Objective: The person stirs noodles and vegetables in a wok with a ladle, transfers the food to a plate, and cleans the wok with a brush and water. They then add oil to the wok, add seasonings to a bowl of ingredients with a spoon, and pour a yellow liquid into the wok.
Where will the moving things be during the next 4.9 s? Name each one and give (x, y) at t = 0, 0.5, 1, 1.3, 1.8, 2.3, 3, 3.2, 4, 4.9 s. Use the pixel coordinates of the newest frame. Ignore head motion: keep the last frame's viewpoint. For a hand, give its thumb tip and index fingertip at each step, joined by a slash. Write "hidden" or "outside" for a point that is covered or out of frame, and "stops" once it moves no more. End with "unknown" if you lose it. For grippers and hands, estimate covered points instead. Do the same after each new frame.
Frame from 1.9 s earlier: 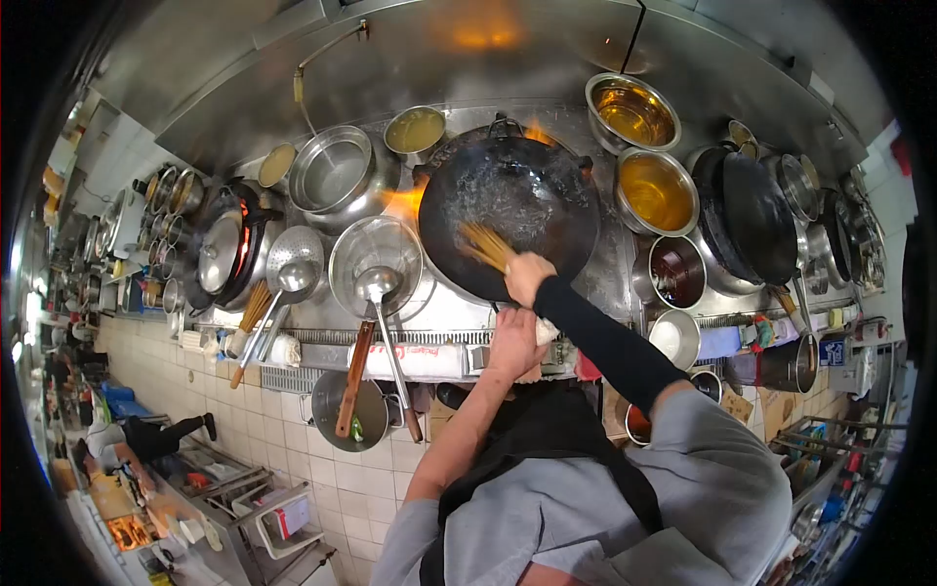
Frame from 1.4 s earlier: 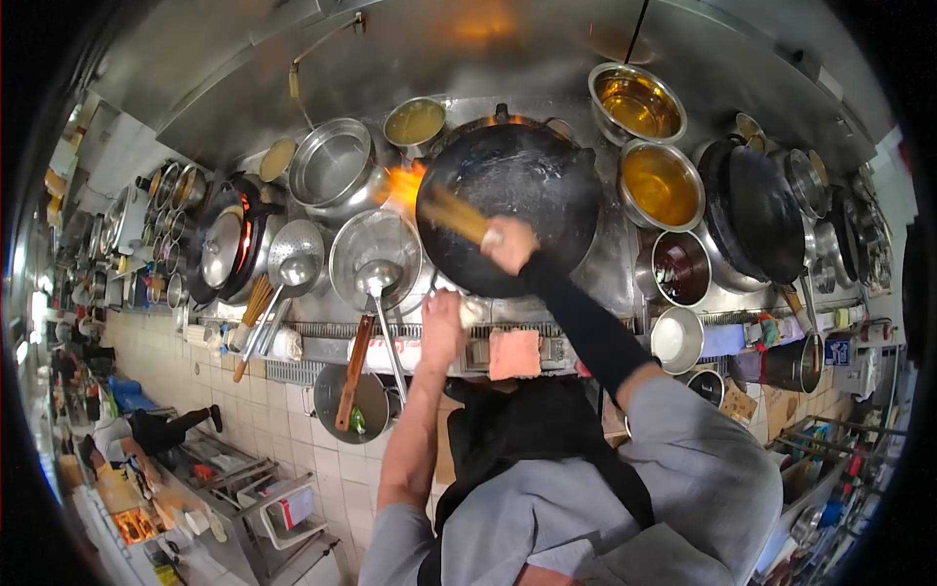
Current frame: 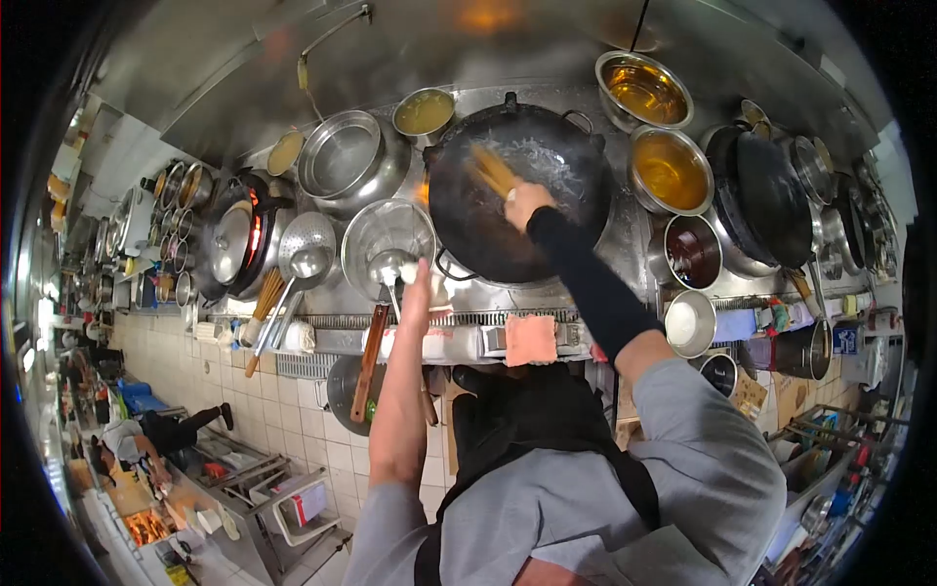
bamboo wok brush: (499, 177) (522, 166) (542, 153) (535, 234) (506, 247) (493, 232) (503, 249) (492, 180) (494, 156) (510, 185)
folded white cloth: (477, 336) (495, 294) (495, 293) (495, 293) (490, 335) (423, 377) (413, 378) (435, 366) (495, 335) (526, 305)
left hand: (429, 263)/(438, 276) (497, 281)/(488, 287) (502, 283)/(495, 289) (513, 282)/(514, 291) (490, 313)/(499, 326) (429, 366)/(437, 370) (414, 364)/(422, 368) (439, 354)/(446, 359) (490, 317)/(506, 325) (516, 281)/(530, 296)
right hand: (511, 202)/(515, 193) (536, 187)/(542, 184) (565, 177)/(567, 175) (563, 270)/(561, 252) (525, 278)/(531, 271) (506, 260)/(515, 260) (515, 275)/(522, 267) (503, 194)/(510, 189) (505, 190)/(514, 179) (522, 210)/(523, 211)

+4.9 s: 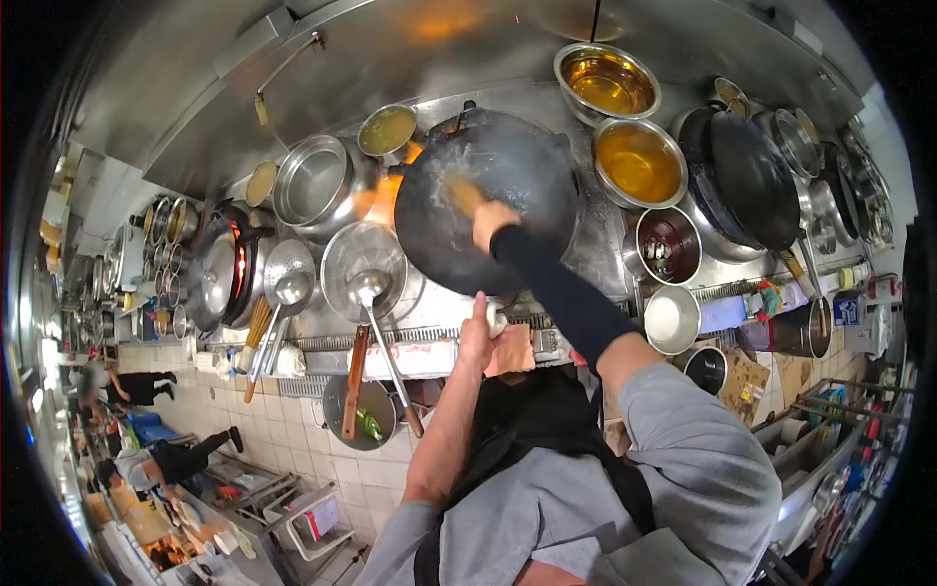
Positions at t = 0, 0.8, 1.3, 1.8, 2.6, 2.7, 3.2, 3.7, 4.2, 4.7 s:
black two-handled wok: (486, 209) (482, 211) (482, 211) (482, 211) (482, 211) (482, 211) (482, 211) (489, 231) (482, 264) (532, 236)
bamboo wok brush: (468, 199) (489, 187) (515, 169) (502, 176) (526, 230) (517, 176) (568, 242) (607, 333) (607, 315) (563, 302)
folded white cloth: (493, 318) (414, 391) (379, 398) (379, 405) (392, 420) (400, 417) (461, 351) (483, 328) (430, 353) (474, 340)
left hand: (481, 295)/(498, 309) (410, 373)/(427, 383) (374, 385)/(391, 390) (382, 393)/(393, 395) (394, 407)/(404, 402) (404, 407)/(415, 404) (452, 324)/(465, 335) (496, 318)/(497, 320) (447, 353)/(444, 353) (501, 350)/(480, 330)
right hand: (482, 223)/(484, 223) (491, 208)/(495, 204) (519, 198)/(525, 193) (503, 198)/(509, 196) (536, 251)/(540, 247) (531, 203)/(534, 202) (610, 273)/(610, 266) (622, 366)/(627, 350) (636, 343)/(631, 330) (574, 303)/(567, 307)

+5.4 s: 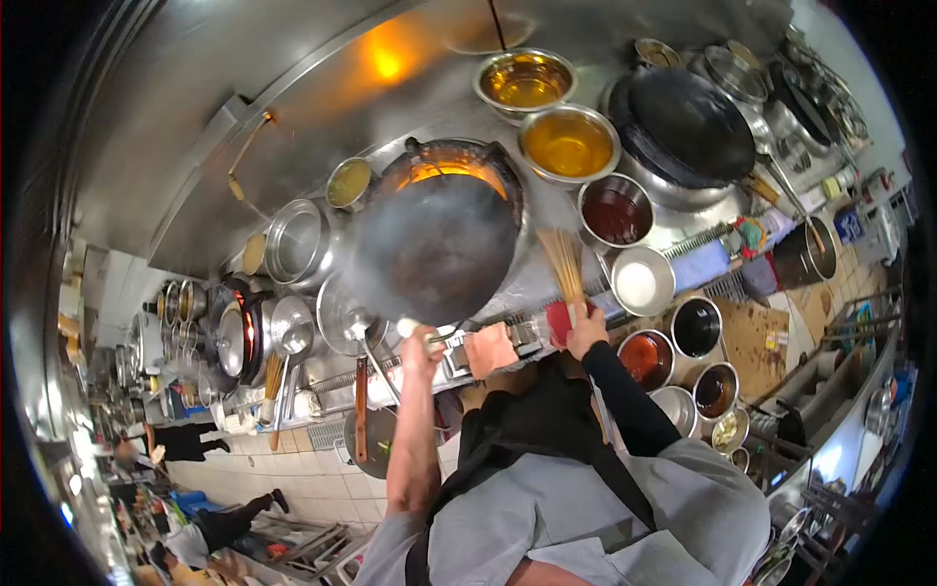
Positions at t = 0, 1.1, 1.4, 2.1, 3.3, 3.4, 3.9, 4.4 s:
black two-handled wok: (436, 251) (427, 232) stops
long-handled steel ladle: (378, 368) (320, 295) (301, 263) (350, 263) (298, 259) (298, 270) (353, 240) (396, 273)
folded white cloth: (414, 331) (342, 521) (371, 523) (416, 508) hidden hidden (412, 509) (412, 501)
left hand: (427, 327)/(429, 328) (346, 510)/(351, 514) (374, 514)/(380, 518) (425, 500)/(426, 498) (432, 513)/(438, 516) (432, 513)/(439, 516) (416, 502)/(421, 506) (419, 496)/(424, 500)
right hand: (572, 334)/(579, 298) (340, 344)/(348, 342) (301, 286)/(306, 287) (349, 289)/(346, 297) (292, 274)/(298, 276) (290, 271)/(292, 274) (351, 274)/(345, 277) (413, 358)/(416, 339)

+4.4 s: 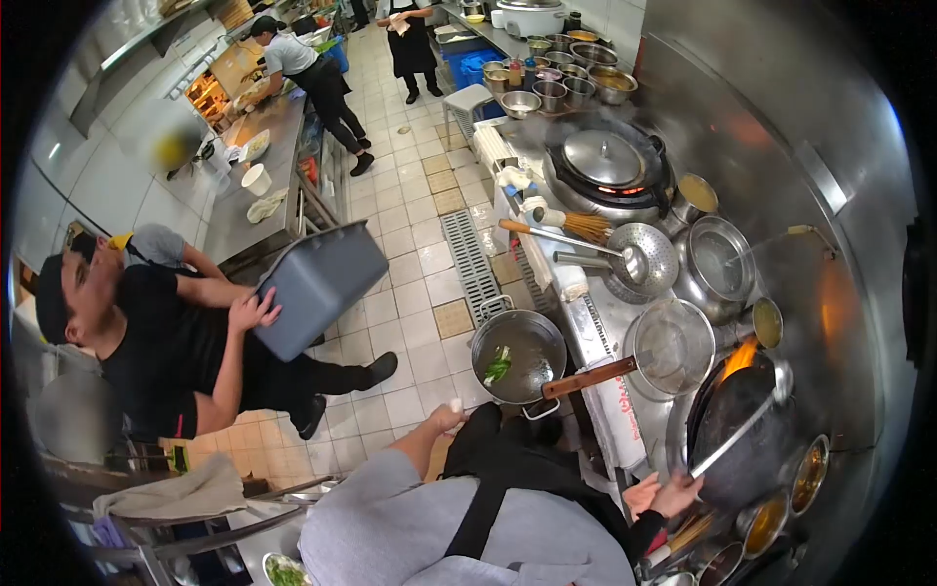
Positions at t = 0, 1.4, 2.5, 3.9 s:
bamboo wok brush: (685, 538) (723, 535) (723, 416) (745, 408)
long-handled steel ladle: (735, 435) (625, 396) stops
folded white cloth: (455, 406) (486, 443) (449, 521) (484, 469)
left hand: (466, 418)/(456, 418) (501, 452)/(492, 455) (464, 524)/(462, 523) (496, 480)/(487, 483)
right hand: (680, 470)/(691, 467) (690, 555)/(708, 556) (723, 445)/(728, 438) (737, 439)/(742, 437)

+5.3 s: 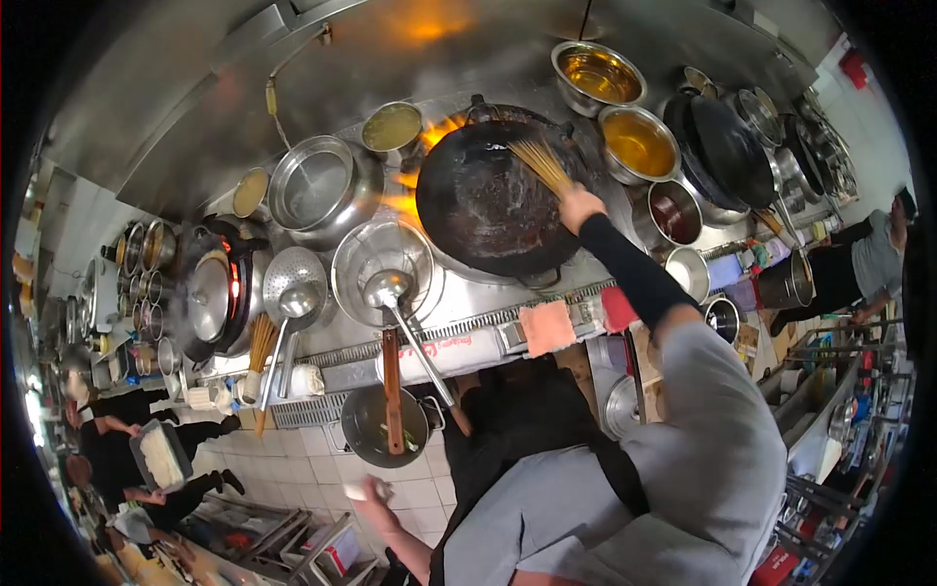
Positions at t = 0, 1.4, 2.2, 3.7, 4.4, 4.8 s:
black two-handled wok: (504, 198) (519, 229) (568, 206) (506, 187) stops
bamboo wok brush: (548, 170) (655, 280) (607, 270) (474, 220) (543, 138) (540, 206)
folded white cloth: (356, 491) (497, 314) (555, 305) (563, 284) stops
left hand: (370, 477)/(366, 476) (518, 317)/(515, 318) (576, 310)/(552, 296) (564, 294)/(553, 269) (571, 294)/(559, 266) (572, 292)/(560, 266)
right hand: (558, 208)/(559, 201) (671, 307)/(664, 295) (599, 260)/(594, 266) (515, 238)/(504, 220) (555, 175)/(560, 158) (553, 200)/(559, 193)

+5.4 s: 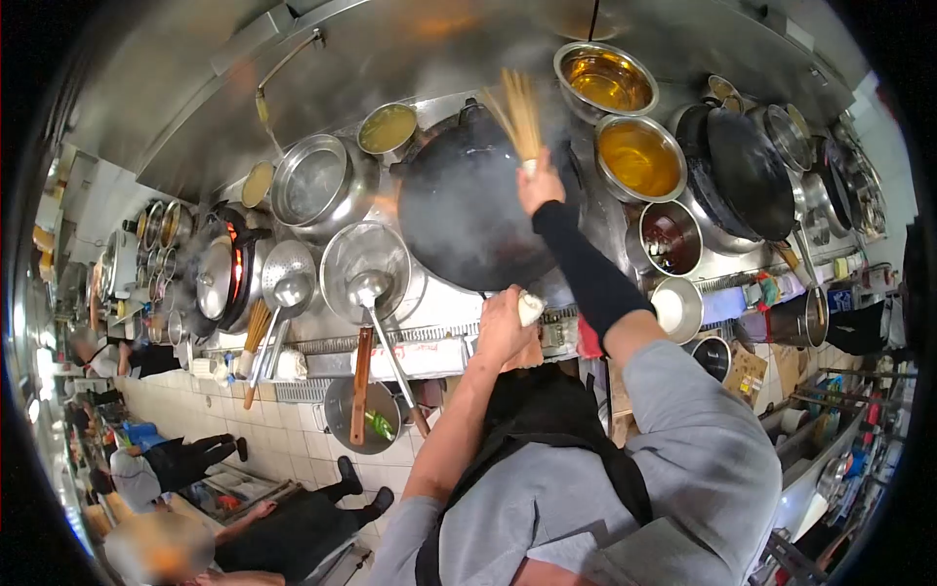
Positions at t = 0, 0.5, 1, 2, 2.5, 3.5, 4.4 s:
black two-handled wok: (488, 205) (487, 205) (487, 206) (487, 216) (498, 273) (499, 198) (499, 198)
bamboo wok brush: (523, 126) (507, 139) (483, 225) (617, 252) (604, 284) (605, 298) (605, 298)
folded white cloth: (529, 308) (525, 306) (528, 308) (529, 329) (529, 375) (532, 350) hidden
left hand: (531, 317)/(520, 291) (527, 318)/(515, 289) (530, 318)/(518, 293) (538, 333)/(520, 308) (553, 380)/(534, 355) (525, 370)/(531, 330) (532, 385)/(540, 344)
right hand: (518, 180)/(535, 163) (518, 174)/(525, 150) (518, 222)/(520, 221) (614, 297)/(614, 284) (604, 336)/(627, 307) (567, 492)/(577, 480) outside

